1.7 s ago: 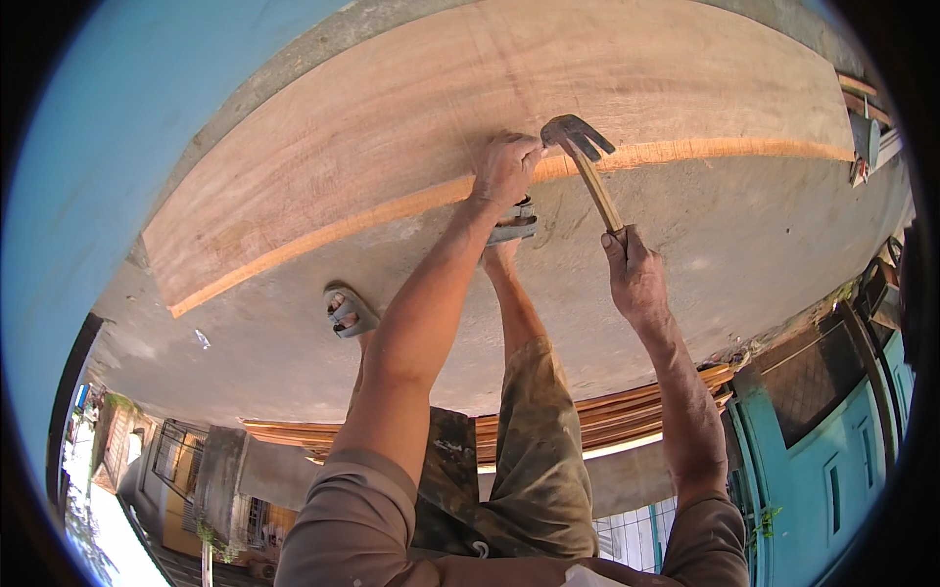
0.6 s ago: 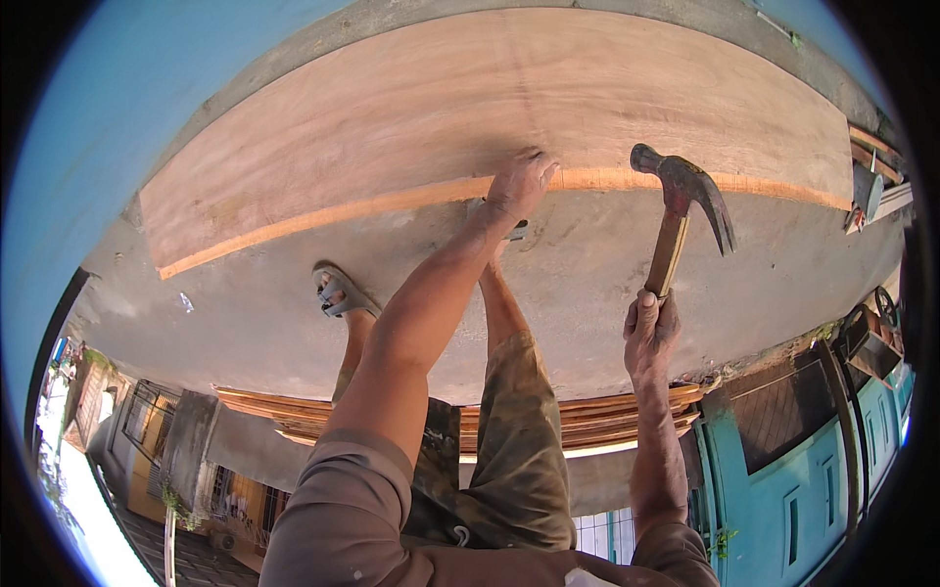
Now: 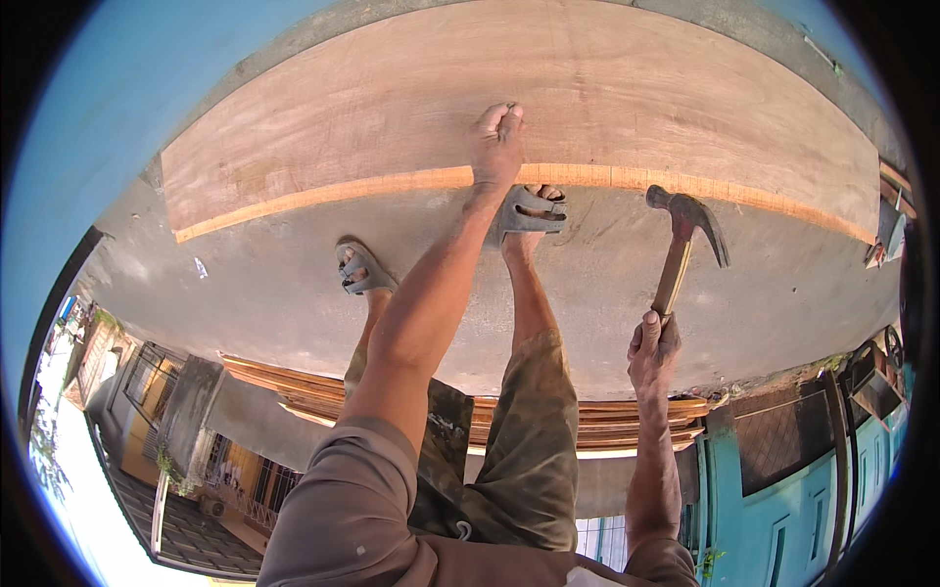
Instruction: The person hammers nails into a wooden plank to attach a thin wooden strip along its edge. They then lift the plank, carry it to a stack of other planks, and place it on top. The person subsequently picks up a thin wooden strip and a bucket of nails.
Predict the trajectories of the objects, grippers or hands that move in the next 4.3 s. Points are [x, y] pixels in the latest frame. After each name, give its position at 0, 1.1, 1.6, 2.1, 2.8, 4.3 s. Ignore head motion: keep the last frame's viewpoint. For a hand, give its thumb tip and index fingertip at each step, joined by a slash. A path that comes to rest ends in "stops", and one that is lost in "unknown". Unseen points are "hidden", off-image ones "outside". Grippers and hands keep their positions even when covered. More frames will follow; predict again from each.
claw hammer with wooden handle: [680, 249] [533, 179] [542, 182] [690, 195] [590, 205] [730, 428]
left hand: [531, 123]/[531, 125] [493, 162]/[487, 151] [437, 154]/[428, 175] [438, 153]/[426, 173] [435, 152]/[426, 174] [512, 391]/[497, 373]
right hand: [652, 311]/[644, 325] [549, 247]/[566, 251] [553, 249]/[570, 255] [551, 255]/[560, 258] [542, 251]/[557, 248] [720, 443]/[709, 449]

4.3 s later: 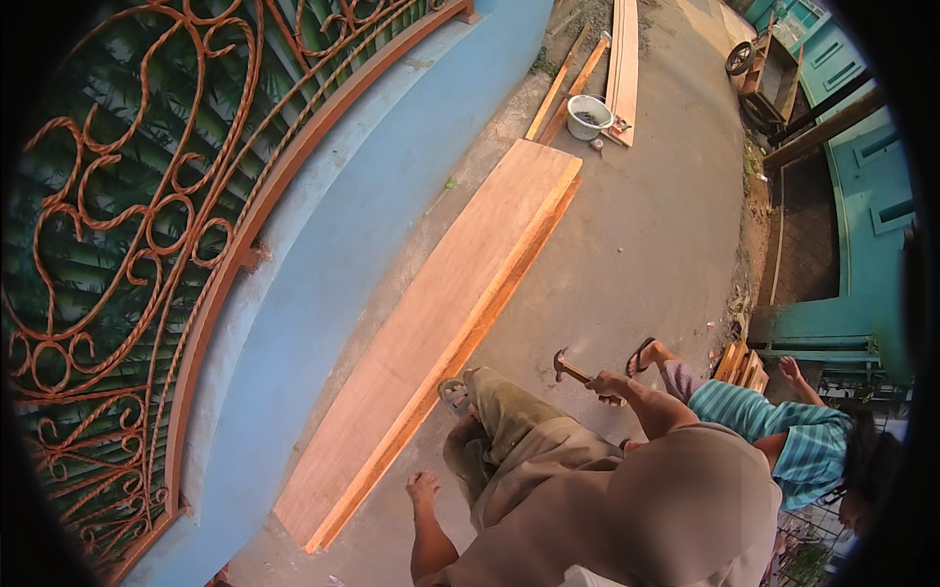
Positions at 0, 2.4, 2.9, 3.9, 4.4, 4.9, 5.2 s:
claw hammer with wooden handle: [582, 377] hidden [751, 219] [662, 255] [625, 337] [520, 429] [473, 502]
left hand: [429, 470]/[427, 471] [721, 217]/[730, 231] [717, 215]/[722, 230] [647, 258]/[651, 244] [601, 342]/[607, 324] [533, 459]/[549, 441] [456, 541]/[474, 528]
right hand: [589, 388]/[599, 396] [586, 131]/[583, 130] [590, 114]/[583, 110] [664, 243]/[649, 250] [630, 330]/[616, 333] [562, 409]/[548, 412] [500, 504]/[493, 502]

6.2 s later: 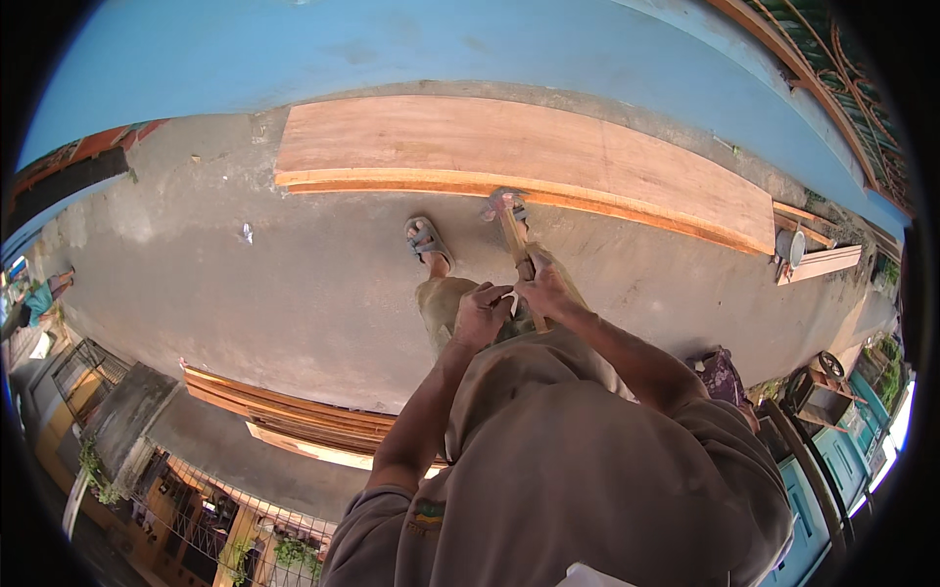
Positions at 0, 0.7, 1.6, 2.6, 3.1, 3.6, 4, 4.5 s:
claw hammer with wooden handle: [519, 249] [499, 214] [463, 164] [460, 162] [461, 171] [500, 153] [468, 175] [462, 171]
left hand: [509, 302]/[510, 294] [433, 161]/[432, 162] [443, 166]/[443, 166] [406, 171]/[401, 191] [415, 167]/[409, 184] stops
right hand: [521, 284]/[527, 267] [494, 249]/[495, 250] [469, 190]/[475, 184] [463, 185]/[470, 179] [472, 188]/[481, 190] [476, 176]/[480, 184] [475, 197]/[485, 200] [469, 185]/[478, 193]

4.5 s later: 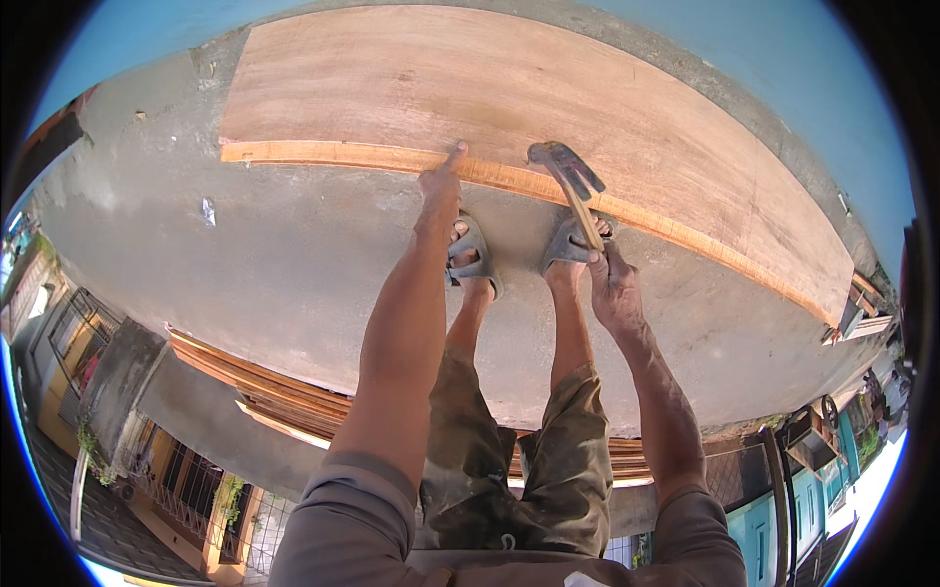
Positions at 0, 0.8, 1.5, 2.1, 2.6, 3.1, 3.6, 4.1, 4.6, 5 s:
claw hammer with wooden handle: [576, 197] [594, 172] [608, 181] [558, 222] [452, 181] [379, 146] [398, 119] [379, 131] [372, 122] [385, 141]
left hand: [462, 146]/[450, 167] [466, 146]/[452, 167] [474, 148]/[462, 164] [525, 250]/[533, 246] [409, 208]/[411, 202] [314, 192]/[314, 188] [342, 136]/[348, 141] [354, 134]/[354, 133] [324, 139]/[317, 160] [340, 129]/[341, 152]
right hand: [590, 242]/[596, 248] [603, 242]/[597, 238] [597, 241]/[592, 239] [542, 289]/[543, 288] [432, 247]/[438, 251] [360, 228]/[370, 221] [388, 179]/[400, 188] [385, 190]/[407, 189] [366, 185]/[388, 177] [388, 193]/[409, 192]

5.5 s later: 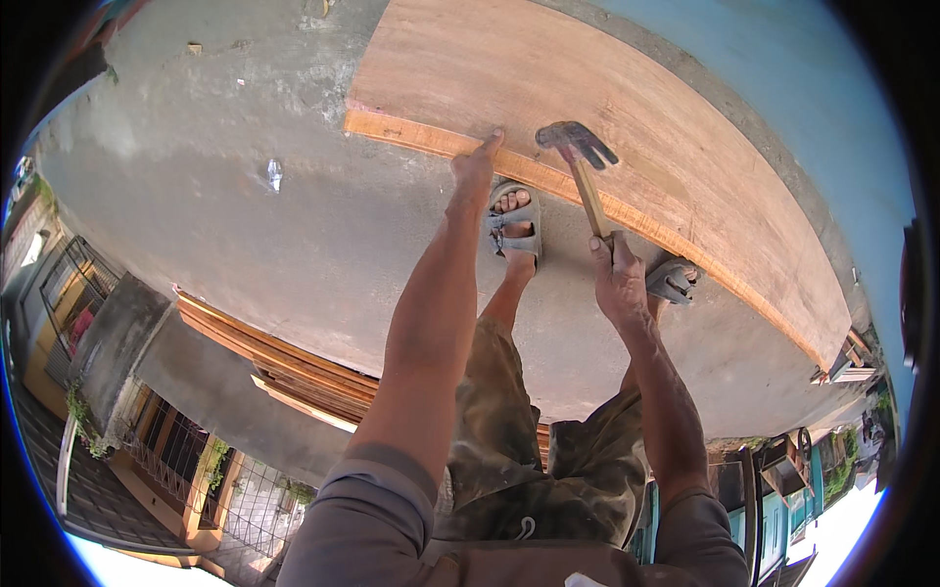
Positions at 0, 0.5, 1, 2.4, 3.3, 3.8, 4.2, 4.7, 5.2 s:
claw hammer with wooden handle: [583, 179] [617, 202] [560, 190] [693, 503] [721, 540] [743, 536] [774, 504] [795, 485] [811, 468]
left hand: [497, 128]/[483, 146] [505, 135]/[490, 154] [498, 132]/[483, 152] [663, 499]/[672, 477] [741, 505]/[741, 503] [815, 436]/[815, 433] [813, 412]/[815, 409] [838, 430]/[838, 429] [840, 410]/[840, 407]
right hand: [594, 242]/[605, 242] [604, 242]/[610, 236] [582, 238]/[594, 233] [662, 494]/[655, 493] [709, 536]/[708, 533] [734, 515]/[731, 516] [759, 488]/[755, 491] [773, 471]/[770, 473] [799, 460]/[796, 463]

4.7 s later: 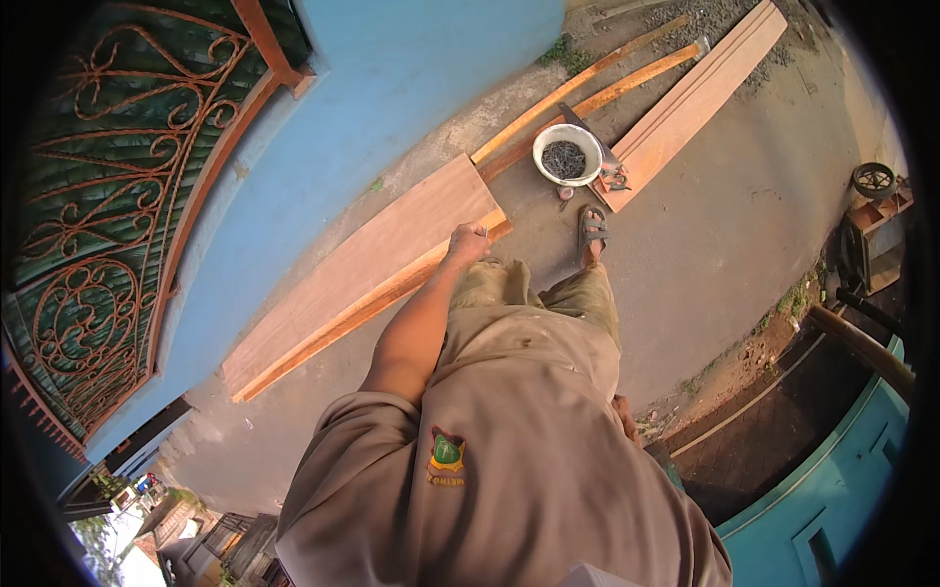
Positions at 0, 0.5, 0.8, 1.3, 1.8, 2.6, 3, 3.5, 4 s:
claw hammer with wooden handle: [608, 379] [701, 282] [681, 316] [650, 253] [566, 221] [485, 250] [485, 250] hidden hidden
long plywood plank with wooden edge strips: [360, 276] [360, 276] [360, 276] [360, 276] [360, 276] [360, 276] [383, 285] [327, 359] [293, 460]
left hand: [487, 244]/[485, 243] [574, 184]/[569, 184] [576, 188]/[556, 186] [537, 285]/[528, 283] [545, 338]/[530, 336] [518, 334]/[508, 336] [488, 321]/[493, 327] [450, 371]/[454, 344] [372, 503]/[365, 470]
right hand: [607, 391]/[610, 399] [685, 303]/[688, 314] [674, 338]/[677, 347] [656, 290]/[663, 294] [592, 247]/[594, 239] [509, 189]/[517, 197] [509, 220]/[514, 221] [454, 326]/[446, 326] [313, 339]/[275, 289]

